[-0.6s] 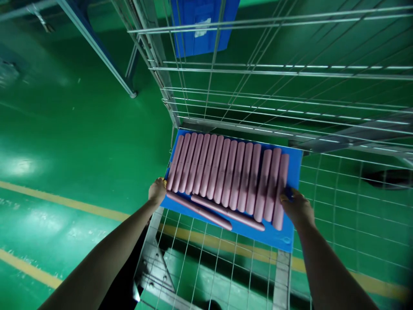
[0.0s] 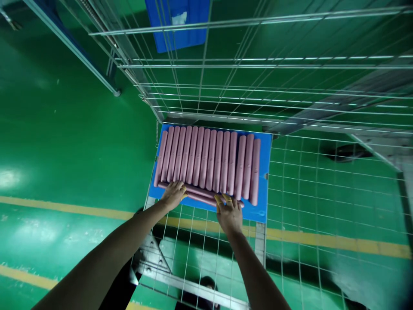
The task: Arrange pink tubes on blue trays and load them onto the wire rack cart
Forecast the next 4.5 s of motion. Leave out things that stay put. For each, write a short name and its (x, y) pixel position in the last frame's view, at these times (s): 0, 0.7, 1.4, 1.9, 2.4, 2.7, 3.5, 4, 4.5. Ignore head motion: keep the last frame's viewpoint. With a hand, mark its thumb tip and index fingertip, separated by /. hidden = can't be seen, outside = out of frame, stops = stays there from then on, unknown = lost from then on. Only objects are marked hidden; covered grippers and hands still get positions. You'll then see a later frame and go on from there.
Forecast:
blue tray of pink tubes: (210, 170) (231, 190) hidden hidden hidden hidden hidden hidden hidden
left hand: (187, 195)/(184, 191) outside unknown

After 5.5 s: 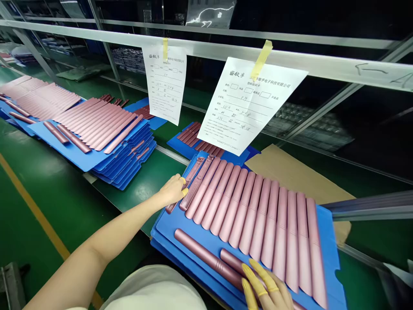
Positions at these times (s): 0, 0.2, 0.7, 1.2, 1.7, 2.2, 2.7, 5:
pink tube: (261, 282) (267, 285) (282, 296) stops
pink tube: (185, 183) (186, 181) (188, 181) (189, 181) (190, 181) (189, 180) (191, 179) (197, 180)
left hand: (186, 189)/(185, 186) (185, 185)/(188, 184) (182, 181)/(187, 176) (183, 182)/(187, 177) (185, 182)/(188, 176) (185, 180)/(188, 174) (188, 181)/(190, 175) (206, 197)/(209, 194)
right hand: (243, 276)/(241, 261) (224, 243)/(220, 231) (197, 176)/(196, 172) (200, 171)/(209, 158) (203, 172)/(206, 164) (206, 175)/(204, 172) (237, 214)/(240, 202) unknown

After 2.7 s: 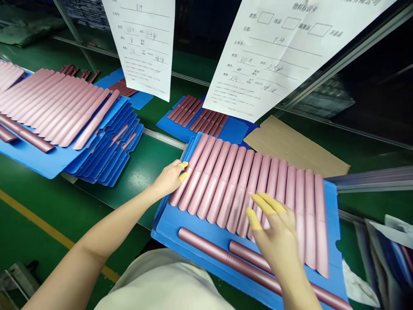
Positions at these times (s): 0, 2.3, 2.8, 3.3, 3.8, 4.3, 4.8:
pink tube: (189, 169) (198, 172) stops
left hand: (186, 173)/(189, 165) (210, 190)/(213, 185) (214, 189)/(221, 182) (214, 191)/(220, 180) (229, 210)/(232, 207) (255, 229)/(257, 223) (261, 228)/(259, 223)

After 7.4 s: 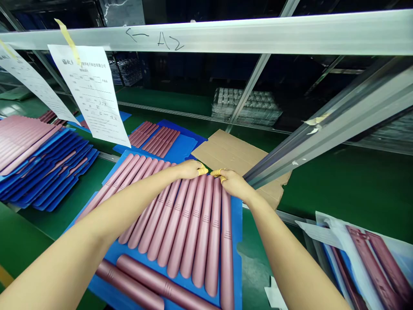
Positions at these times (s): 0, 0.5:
left hand: (207, 172)/(202, 176) (145, 162)/(150, 156)
right hand: (224, 178)/(211, 175) (227, 186)/(225, 182)

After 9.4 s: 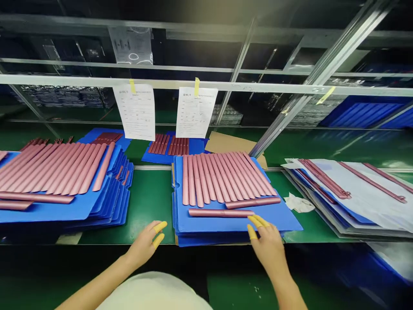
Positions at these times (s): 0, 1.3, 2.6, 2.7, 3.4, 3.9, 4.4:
pink tube: (221, 213) (236, 220) stops
left hand: (161, 234)/(167, 225) (209, 223)/(205, 215) (195, 184)/(197, 179) (200, 184)/(200, 178) (208, 184)/(208, 183) (221, 187)/(220, 186) (230, 193)/(232, 186)
right hand: (248, 226)/(247, 217) (252, 215)/(249, 205) unknown

